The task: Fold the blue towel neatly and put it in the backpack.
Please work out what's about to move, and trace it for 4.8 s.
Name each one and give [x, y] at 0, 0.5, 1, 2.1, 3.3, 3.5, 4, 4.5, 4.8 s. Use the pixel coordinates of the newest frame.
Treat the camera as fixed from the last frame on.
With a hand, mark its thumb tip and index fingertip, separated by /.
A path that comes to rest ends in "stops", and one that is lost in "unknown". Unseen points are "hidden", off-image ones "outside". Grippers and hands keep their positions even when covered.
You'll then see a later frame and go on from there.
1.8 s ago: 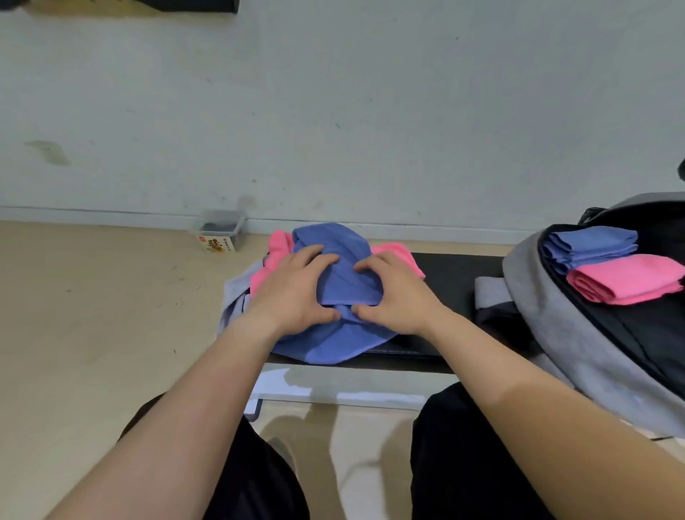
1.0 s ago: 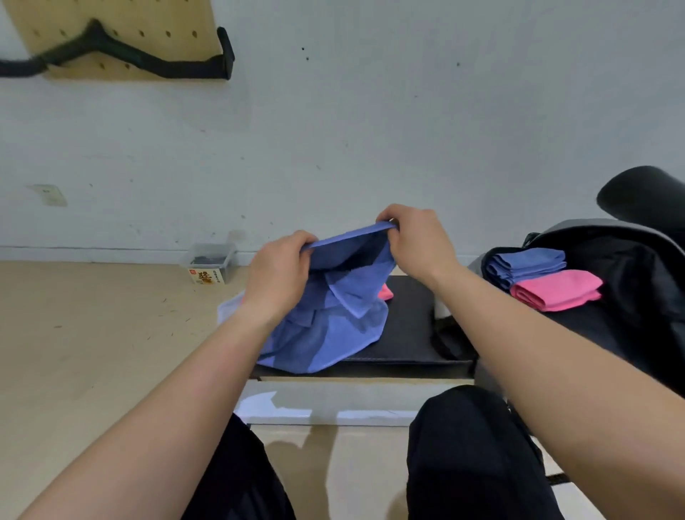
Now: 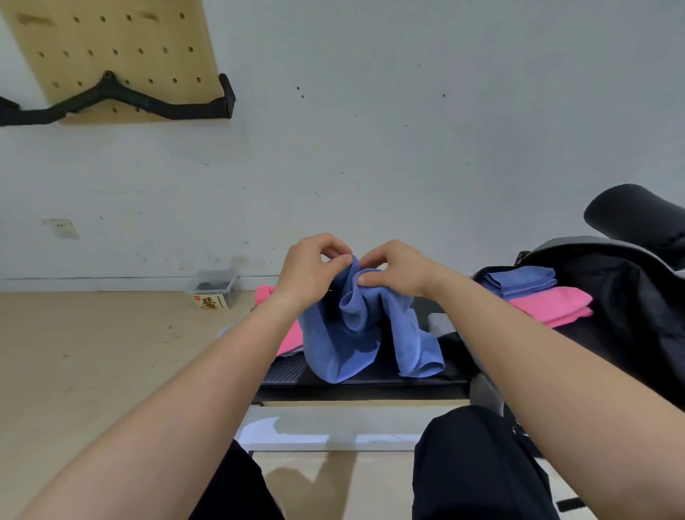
blue towel: [364, 316] [377, 291] [373, 313] [379, 317] [370, 333] [367, 331] [360, 333] stops
left hand: [347, 257]/[350, 257] [318, 299]/[321, 304] [346, 269]/[343, 270] [322, 265]/[327, 268] [342, 303]/[357, 296] [353, 300]/[358, 297] [351, 307]/[350, 306] [344, 296]/[341, 317] [348, 319]/[354, 302]
right hand: [361, 278]/[354, 277] [400, 218]/[392, 224] [354, 267]/[357, 266] [401, 289]/[403, 292] [371, 301]/[363, 293] [366, 299]/[364, 293] [360, 305]/[355, 302] [361, 310]/[358, 309] [357, 316]/[352, 315]

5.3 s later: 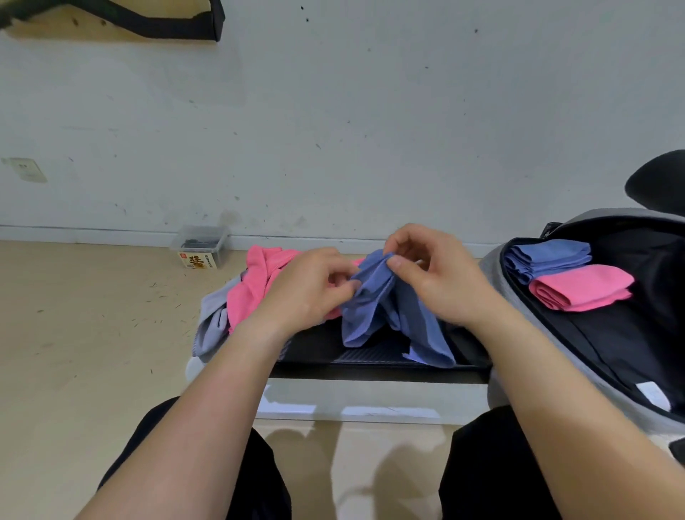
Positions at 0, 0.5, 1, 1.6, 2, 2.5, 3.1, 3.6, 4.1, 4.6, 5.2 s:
blue towel: [391, 309] [397, 270] [396, 266] [409, 262] [417, 262] [425, 261] [405, 212] [417, 217] [372, 277] [364, 281] [364, 321]
left hand: [358, 285]/[361, 286] [331, 266]/[327, 267] [290, 263]/[287, 259] [272, 269]/[284, 266] [278, 258]/[304, 256] [307, 243]/[312, 245] [302, 82]/[313, 84] [257, 65]/[270, 75] [280, 171]/[283, 173] [278, 198]/[282, 199] [286, 327]/[284, 324]
right hand: [391, 259]/[386, 259] [434, 185]/[429, 185] [461, 175]/[455, 177] [492, 175]/[484, 174] [521, 175]/[514, 176] [533, 180]/[526, 181] [605, 109]/[593, 102] [586, 114]/[575, 119] [481, 190]/[473, 188] [466, 212]/[462, 210] [456, 330]/[450, 307]

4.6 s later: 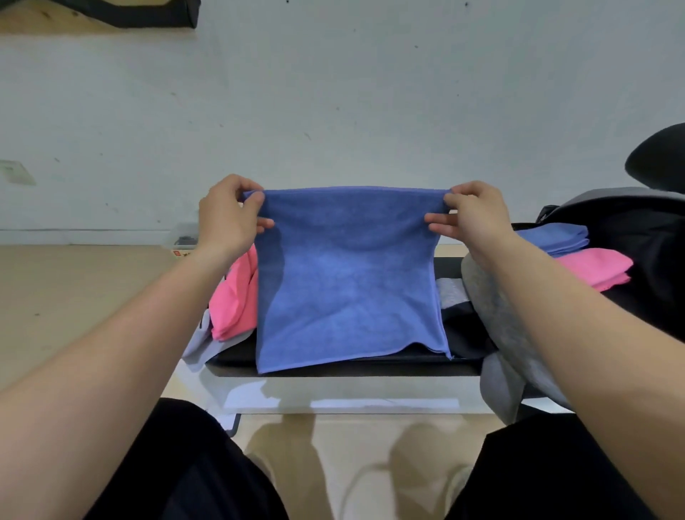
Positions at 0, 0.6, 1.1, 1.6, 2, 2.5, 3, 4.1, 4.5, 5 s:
blue towel: [349, 277] [349, 318] [349, 320] [333, 319] [334, 329] [351, 321] [362, 322] [360, 238] [400, 292] [389, 291]
left hand: [254, 193]/[259, 194] [269, 328]/[265, 324] [272, 359]/[275, 348] [270, 354]/[251, 339] [266, 367]/[249, 367] [278, 336]/[261, 327] [291, 317]/[283, 337] [286, 88]/[304, 101] [339, 163]/[346, 147] [359, 207]/[367, 203]
right hand: [453, 200]/[449, 198] [445, 324]/[439, 300] [443, 331]/[438, 309] [379, 306]/[374, 290] [275, 294]/[270, 280] [320, 256]/[291, 245] [326, 279]/[320, 271] [449, 103]/[441, 128] [452, 159]/[427, 159] [436, 213]/[418, 211]

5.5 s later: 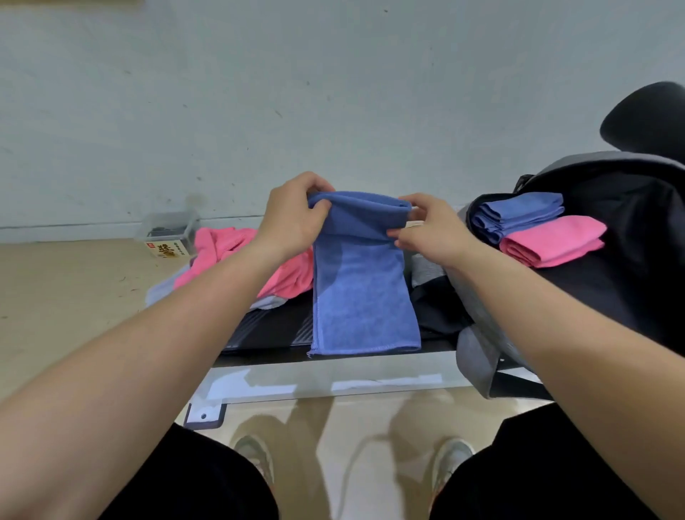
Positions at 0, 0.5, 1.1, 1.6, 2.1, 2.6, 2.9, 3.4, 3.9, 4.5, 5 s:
blue towel: [362, 277] [351, 258] [352, 254] [361, 287] [359, 287] [360, 291] [361, 292] [362, 290] [360, 293] [362, 306] [362, 311]
left hand: [319, 201]/[332, 195] [314, 167]/[322, 161] [317, 185]/[330, 180] [329, 305]/[340, 298] [345, 309]/[333, 312] [358, 287]/[347, 253] [334, 266]/[345, 240] [331, 277]/[326, 256] [321, 280]/[328, 266] [324, 314]/[324, 301] [352, 302]/[328, 310]
right hand: [397, 234]/[392, 210] [389, 226]/[385, 225] [387, 194]/[373, 172] [424, 291]/[401, 286] [396, 294]/[384, 291] [365, 284]/[371, 249] [373, 273]/[371, 241] [384, 280]/[389, 250] [390, 277]/[388, 261] [404, 309]/[401, 297] [362, 308]/[393, 311]

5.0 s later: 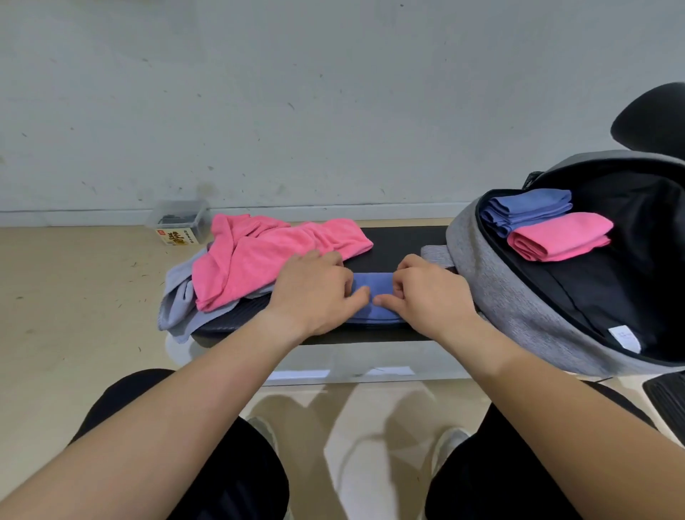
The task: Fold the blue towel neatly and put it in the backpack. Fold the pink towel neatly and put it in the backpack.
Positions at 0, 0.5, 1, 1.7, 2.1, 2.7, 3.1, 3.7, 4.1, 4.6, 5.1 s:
blue towel: [374, 297] [374, 300] [377, 308] [572, 236] [586, 274] [574, 271] [595, 260] stops
pink towel: [268, 253] [268, 253] [268, 253] [268, 253] [268, 253] [268, 253] [268, 253] [268, 253] [268, 253] [268, 253] [288, 249]
left hand: [364, 288]/[341, 295] [367, 288]/[365, 272] [371, 314]/[363, 286] [577, 244]/[551, 210] [581, 281]/[571, 254] [558, 262]/[543, 260] [541, 265]/[554, 246] [532, 262]/[544, 267] [499, 216]/[503, 199] [476, 203]/[483, 186] [283, 253]/[288, 232]
right hand: [373, 295]/[402, 298] [383, 299]/[381, 267] [384, 321]/[386, 287] [608, 232]/[614, 219] [614, 264]/[637, 256] [605, 253]/[595, 239] [556, 278]/[584, 239] [549, 265]/[558, 222] [540, 215]/[541, 186] [519, 197]/[527, 172] [325, 241]/[309, 225]

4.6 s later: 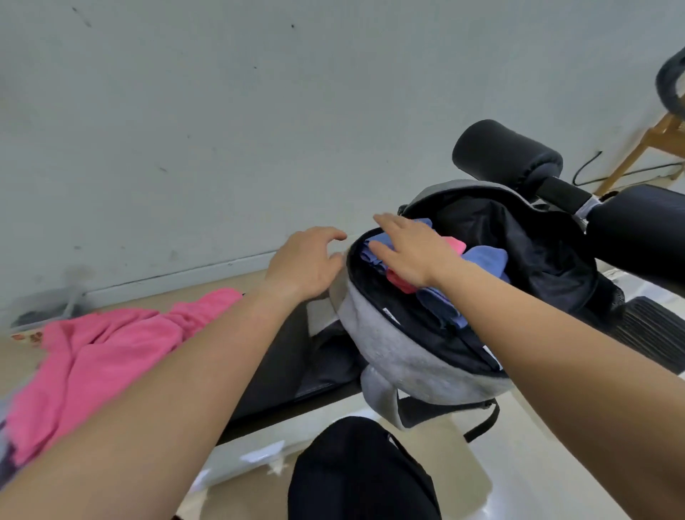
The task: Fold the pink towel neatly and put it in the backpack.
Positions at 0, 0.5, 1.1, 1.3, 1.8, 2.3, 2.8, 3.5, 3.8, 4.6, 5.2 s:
pink towel: [107, 354] [155, 341] [161, 364] [189, 345] [191, 357] [230, 340] [209, 294] [226, 307] [214, 278] [205, 260] [223, 321]
left hand: [337, 253]/[343, 235] [122, 364]/[132, 332] [135, 360]/[129, 357] [142, 368]/[145, 338] [92, 408]/[121, 385] [71, 365]/[88, 351] [45, 288]/[83, 275] [162, 231]/[161, 232] [84, 185]/[86, 189] outside [113, 282]/[100, 263]
right hand: [374, 241]/[379, 214] [179, 333]/[160, 316] [166, 341]/[174, 348] [204, 309]/[202, 313] [218, 332]/[210, 319] [116, 375]/[119, 378] [232, 216]/[199, 216] [187, 232]/[197, 234] [255, 241]/[231, 241] [245, 198]/[228, 198] [224, 265]/[226, 279]

